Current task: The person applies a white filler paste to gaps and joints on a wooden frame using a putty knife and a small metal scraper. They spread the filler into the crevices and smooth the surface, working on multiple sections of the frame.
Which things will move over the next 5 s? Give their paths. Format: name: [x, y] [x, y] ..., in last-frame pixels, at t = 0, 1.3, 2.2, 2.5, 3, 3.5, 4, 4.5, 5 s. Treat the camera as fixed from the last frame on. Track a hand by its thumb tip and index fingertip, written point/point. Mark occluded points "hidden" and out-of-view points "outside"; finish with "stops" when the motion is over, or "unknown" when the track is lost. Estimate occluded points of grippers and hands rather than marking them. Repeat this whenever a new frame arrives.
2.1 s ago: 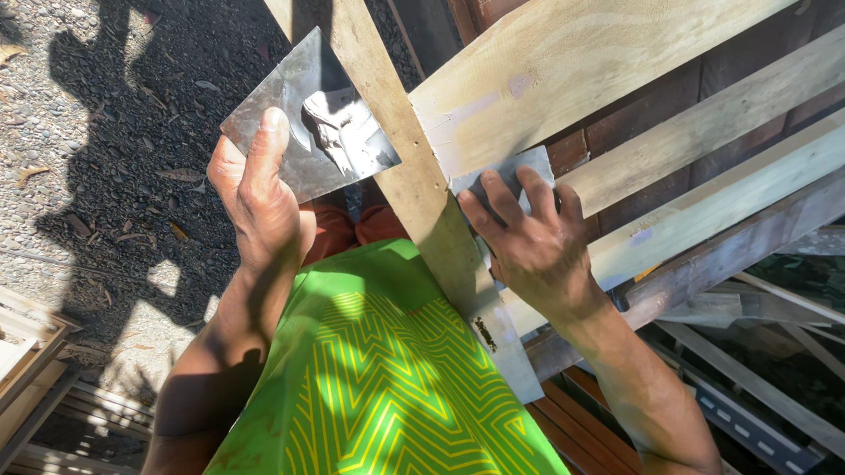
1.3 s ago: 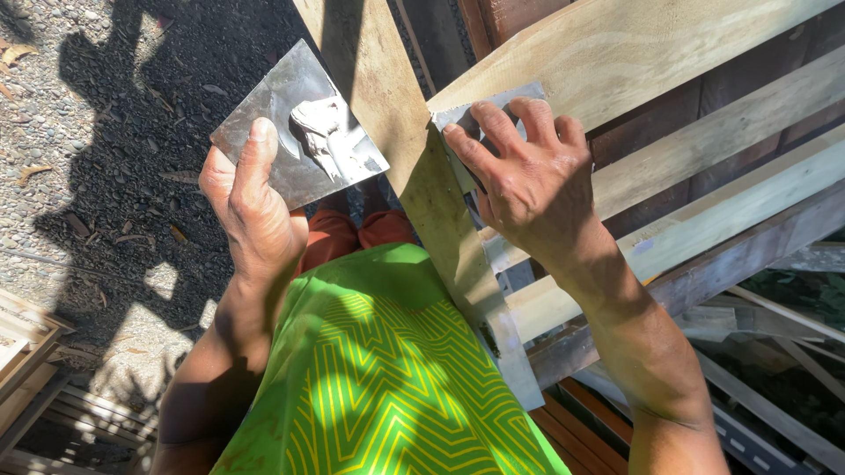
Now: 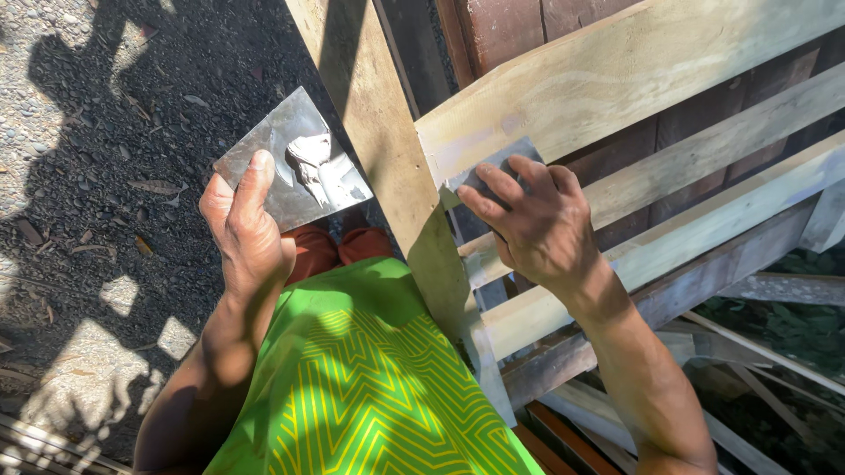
wide metal scraper with a blob of white filler: [293, 162] [442, 204] [627, 126] [597, 8] [404, 48] [407, 39] [480, 16] [597, 35] [630, 62]
small metal scraper blade: [495, 179] [527, 267] [708, 224] [734, 163] [788, 69] [824, 5] [812, 15] [725, 104] [663, 119]
left hand: [254, 158]/[274, 158] [429, 184]/[439, 173] [648, 93]/[639, 106] outside [375, 7]/[391, 15] outside/[395, 9] outside outside [644, 34]/[641, 36]
right hand: [497, 213]/[461, 187] [500, 290]/[540, 256] [657, 267]/[668, 206] [731, 193]/[716, 162] outside [822, 41]/outside [805, 31]/outside [699, 141]/[741, 98] [608, 158]/[642, 98]

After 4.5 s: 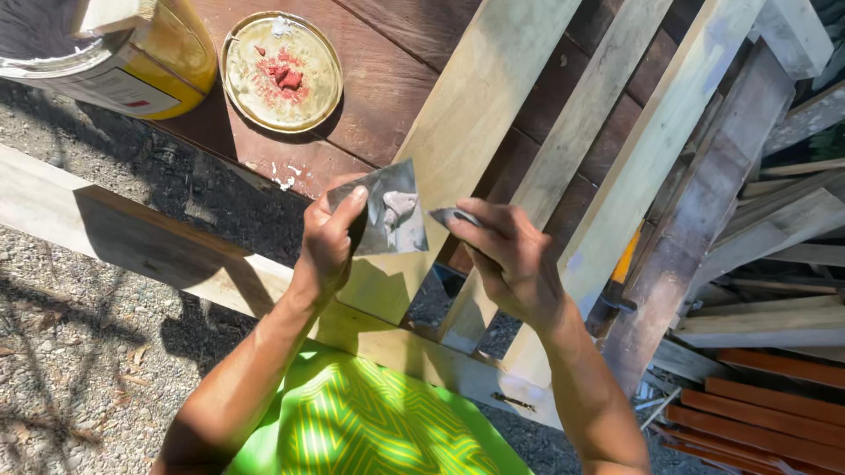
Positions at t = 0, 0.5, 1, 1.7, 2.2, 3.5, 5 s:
wide metal scraper with a blob of white filler: [382, 211] [394, 231] [279, 246] [288, 263] [290, 270] [291, 265] [165, 329]
small metal scraper blade: [458, 220] [432, 251] [491, 78] [417, 180] [444, 123] [504, 23] [417, 201]
left hand: [360, 192]/[375, 179] [383, 223]/[396, 207] [239, 243]/[257, 259] [252, 266]/[267, 266] [256, 278]/[269, 285] [258, 273]/[272, 269] [125, 314]/[153, 302]
right hand: [469, 241]/[455, 221] [424, 287]/[399, 264] [505, 86]/[480, 76] [433, 200]/[404, 176] [463, 128]/[436, 121] [509, 34]/[511, 17] [423, 213]/[411, 187]

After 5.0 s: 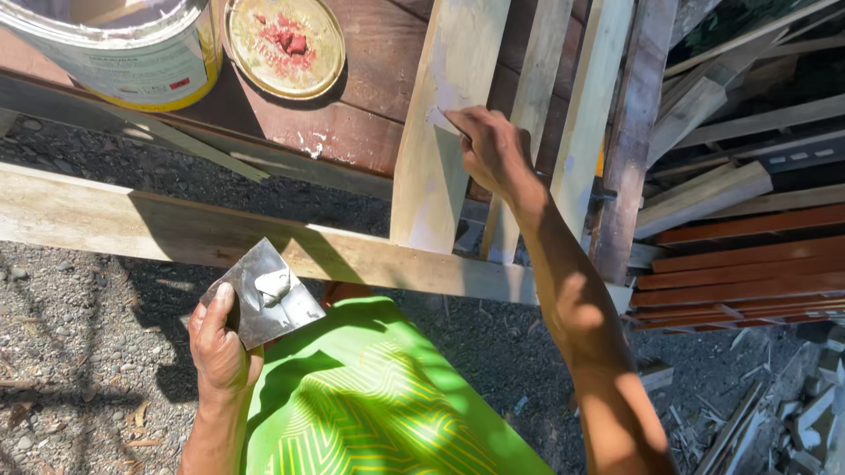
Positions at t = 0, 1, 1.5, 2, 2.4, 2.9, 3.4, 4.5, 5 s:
wide metal scraper with a blob of white filler: [263, 294] [302, 268] [367, 278] [342, 302] [356, 311] [362, 316] [325, 277] [385, 299] [361, 273]
small metal scraper blade: [453, 117] [486, 182] [490, 310] [455, 361] [373, 394] [430, 362] [462, 379] [419, 349] [410, 334]
left hand: [222, 289]/[242, 273] [260, 266]/[284, 250] [343, 266]/[358, 260] [325, 281]/[345, 278] [331, 289]/[352, 286] [348, 306]/[366, 287] [307, 262]/[320, 254] [380, 292]/[391, 273] [338, 268]/[358, 256]
right hand: [460, 127]/[444, 105] [485, 192]/[480, 174] [505, 315]/[502, 292] [466, 378]/[464, 347] [361, 388]/[362, 366] [430, 379]/[415, 370] [452, 375]/[463, 351] [433, 361]/[421, 330] [416, 367]/[409, 334]

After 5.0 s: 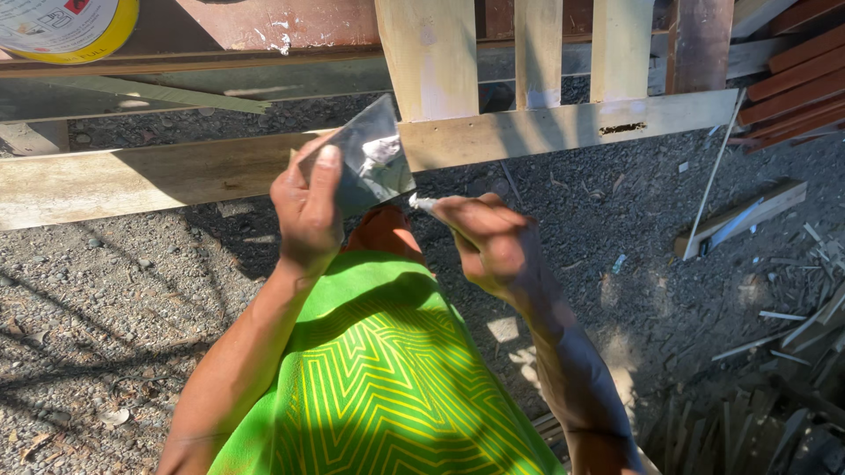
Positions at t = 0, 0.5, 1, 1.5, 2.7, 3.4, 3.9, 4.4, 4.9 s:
wide metal scraper with a blob of white filler: [360, 158] [279, 168] [291, 168] [316, 158] [314, 190] [95, 357] outside outside outside
small metal scraper blade: [438, 211] [462, 136] [492, 140] [492, 128] [517, 158] [108, 333] outside outside outside
left hand: [329, 159]/[351, 141] [238, 161]/[258, 151] [251, 162]/[271, 151] [274, 151]/[295, 143] [281, 175]/[304, 180] [39, 368]/[58, 342] outside outside outside
right hand: [458, 245]/[435, 210] [466, 165]/[442, 139] [506, 157]/[482, 134] [494, 149]/[479, 127] [523, 184]/[509, 160] [165, 340]/[94, 355] outside outside outside

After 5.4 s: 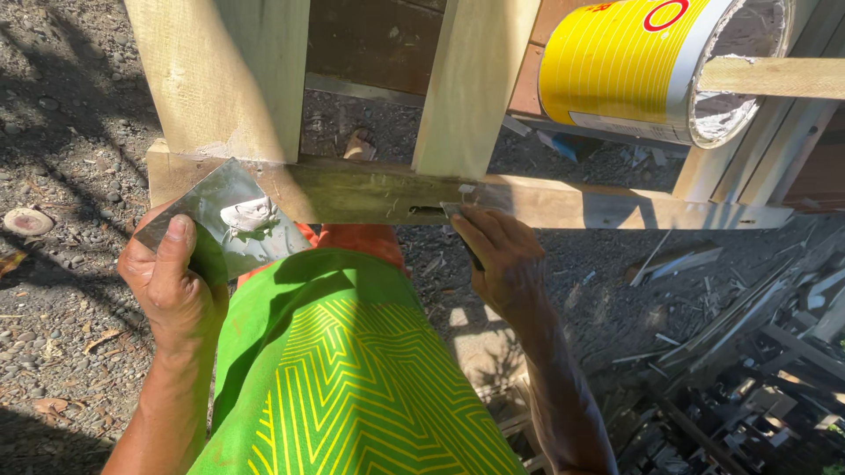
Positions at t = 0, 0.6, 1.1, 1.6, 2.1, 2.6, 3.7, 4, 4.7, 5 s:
wide metal scraper with a blob of white filler: [224, 222] [152, 259] [119, 252] [104, 241] [216, 218] [325, 204] [430, 176] [341, 183] [316, 203] [312, 203]
small metal scraper blade: [465, 232] [441, 221] [269, 211] [262, 214] [274, 236] [461, 176] [503, 173] [474, 149] [476, 142] [522, 147]
left hand: [179, 223]/[195, 207] [88, 260]/[121, 256] [47, 253]/[73, 253] [44, 239]/[75, 231] [178, 211]/[201, 193] [290, 185]/[312, 175] [420, 158]/[420, 134] [321, 179]/[318, 157] [288, 208]/[290, 192] [282, 207]/[282, 190]
right hand: [467, 236]/[456, 217] [435, 236]/[424, 209] [297, 251]/[247, 188] [283, 263]/[239, 197] [276, 285]/[256, 252] [470, 231]/[443, 196] [530, 209]/[487, 207] [493, 180]/[458, 183] [503, 182]/[461, 178] [542, 188]/[499, 176]

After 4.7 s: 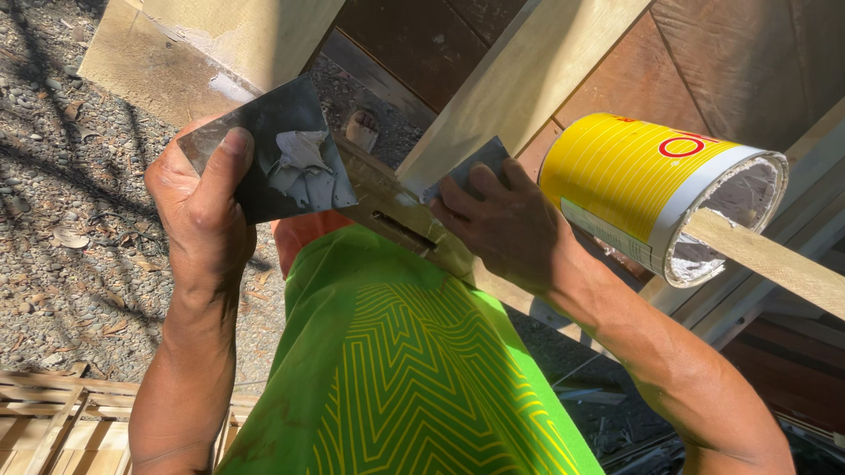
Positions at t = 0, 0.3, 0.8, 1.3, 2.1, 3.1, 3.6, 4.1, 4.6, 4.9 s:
wide metal scraper with a blob of white filler: [271, 152] [266, 151] [241, 155] [237, 155] [220, 164] [184, 164] [170, 171] outside hidden hidden
small metal scraper blade: [469, 177] [510, 203] [457, 160] [457, 164] [450, 155] [517, 210] [550, 223] [274, 150] outside hidden
left hand: [234, 139]/[247, 126] [227, 135]/[238, 119] [201, 141]/[214, 118] [196, 144]/[210, 132] [178, 154]/[195, 143] [130, 149]/[161, 134] [110, 150]/[135, 143] outside unknown
right hand: [477, 229]/[438, 205] [512, 253]/[476, 221] [454, 207]/[425, 184] [456, 217]/[430, 191] [445, 207]/[418, 183] [507, 255]/[482, 224] [536, 267]/[519, 230] [256, 160]/[264, 133] unknown

